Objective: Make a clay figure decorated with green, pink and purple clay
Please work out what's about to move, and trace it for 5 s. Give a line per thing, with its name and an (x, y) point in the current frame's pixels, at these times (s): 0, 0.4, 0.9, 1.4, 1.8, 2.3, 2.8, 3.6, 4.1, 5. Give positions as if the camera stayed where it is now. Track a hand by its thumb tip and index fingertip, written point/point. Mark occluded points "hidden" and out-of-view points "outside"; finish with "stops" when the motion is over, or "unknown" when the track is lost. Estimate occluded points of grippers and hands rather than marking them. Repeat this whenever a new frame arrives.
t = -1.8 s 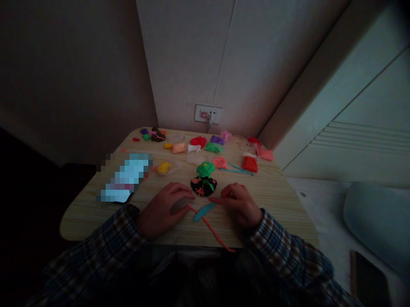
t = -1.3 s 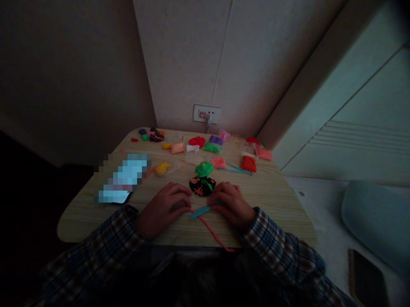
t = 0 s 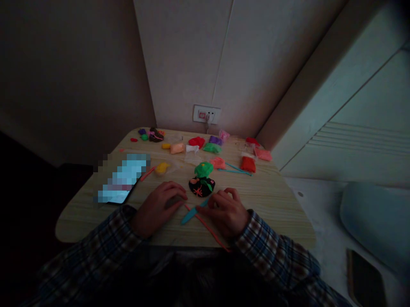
right hand: (206, 211)/(196, 210) (206, 212)/(196, 211) (207, 213)/(196, 211) (204, 206)/(202, 205) (205, 203)/(203, 201) (203, 209)/(195, 207) (203, 211)/(193, 209) (204, 210)/(193, 210) (202, 205)/(201, 204) (204, 212)/(195, 210)

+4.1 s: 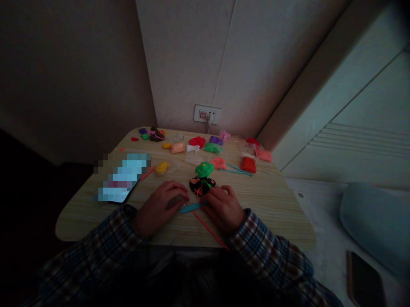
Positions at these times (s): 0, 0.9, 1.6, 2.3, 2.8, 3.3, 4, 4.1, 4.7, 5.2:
blue plastic clay knife: (196, 206) (195, 208) (194, 209) (202, 211) (213, 200) (213, 219) (214, 208) (210, 208) (196, 216) (204, 207)
long pink clay strip: (206, 225) (210, 226) (208, 226) (206, 226) (200, 218) (196, 213) (196, 212) (192, 211) (193, 211) (189, 206)
left hand: (184, 201)/(190, 202) (185, 202)/(190, 203) (188, 206)/(193, 205) (188, 204)/(189, 206) (178, 195)/(181, 192) (186, 203)/(185, 205) (188, 208)/(188, 208) (188, 208)/(188, 209) (189, 208)/(189, 208) (187, 201)/(190, 201)
right hand: (202, 205)/(201, 204) (204, 211)/(194, 210) (206, 209)/(195, 205) (205, 209)/(208, 207) (216, 201)/(218, 203) (210, 227)/(211, 223) (217, 203)/(211, 204) (211, 202)/(212, 203) (210, 218)/(199, 214) (211, 217)/(200, 213)

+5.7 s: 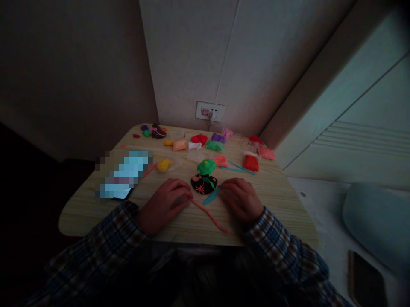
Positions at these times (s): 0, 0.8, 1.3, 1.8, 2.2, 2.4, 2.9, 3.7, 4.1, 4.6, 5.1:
blue plastic clay knife: (215, 194) (215, 204) (208, 204) (196, 212) (201, 211) (203, 211) (207, 205) (208, 204) (203, 208) (207, 205) (208, 212)
long pink clay strip: (209, 215) (206, 218) (207, 218) (203, 223) (205, 223) (204, 223) (207, 217) (209, 217) (204, 219) stops
right hand: (225, 195)/(218, 189) (219, 198)/(220, 200) (219, 205)/(212, 202) (214, 222)/(200, 215) (216, 218)/(203, 212) (213, 212)/(203, 207) (212, 202)/(207, 203) (212, 200)/(207, 202) (211, 202)/(206, 204) (212, 201)/(208, 202) (216, 206)/(211, 208)

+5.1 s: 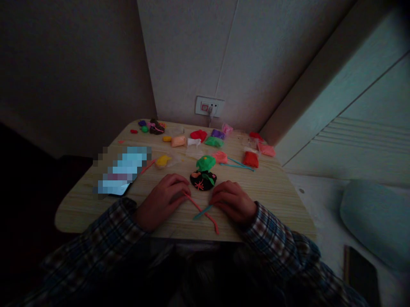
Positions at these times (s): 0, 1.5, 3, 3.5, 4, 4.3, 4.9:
blue plastic clay knife: (208, 208) (205, 218) (227, 186) stops
long pink clay strip: (204, 212) (199, 213) (205, 207) (207, 193) stops
left hand: (188, 196)/(190, 197) (195, 214)/(197, 201) (188, 195)/(194, 196) (186, 191)/(191, 194) (190, 182)/(195, 182) stops
right hand: (215, 203)/(210, 205) (212, 208)/(210, 211) (213, 217)/(215, 211) (229, 194)/(227, 194) (223, 176)/(220, 173) stops

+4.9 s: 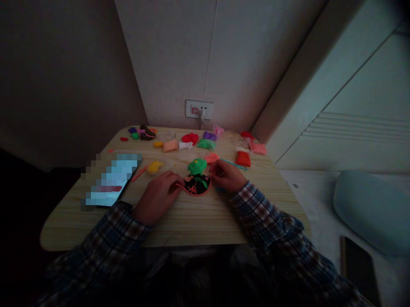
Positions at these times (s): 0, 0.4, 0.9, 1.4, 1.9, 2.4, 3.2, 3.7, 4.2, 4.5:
long pink clay strip: (198, 195) (198, 195) (199, 195) (197, 149) (194, 156) (187, 170) stops
left hand: (180, 187)/(186, 188) (180, 186)/(185, 187) (182, 195)/(185, 197) (170, 150)/(170, 149) (177, 161)/(179, 162) (180, 170)/(183, 172) (182, 176)/(185, 177) (181, 180)/(185, 179) (181, 178)/(188, 175) (181, 179)/(188, 175)
right hand: (211, 177)/(210, 174) (212, 178)/(209, 177) (215, 183)/(214, 181) (224, 145)/(227, 147) (209, 158)/(216, 156) (212, 171)/(206, 170) (213, 176)/(207, 174) stops

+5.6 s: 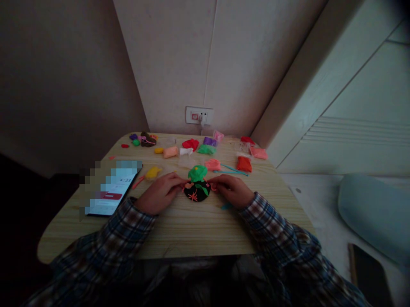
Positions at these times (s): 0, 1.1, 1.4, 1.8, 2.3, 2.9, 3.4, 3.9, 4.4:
right hand: (219, 186)/(205, 183) (214, 190)/(206, 185) (212, 193)/(206, 184) (212, 193)/(206, 184) (211, 194)/(206, 185) (210, 194)/(206, 186) (209, 192)/(207, 187) stops

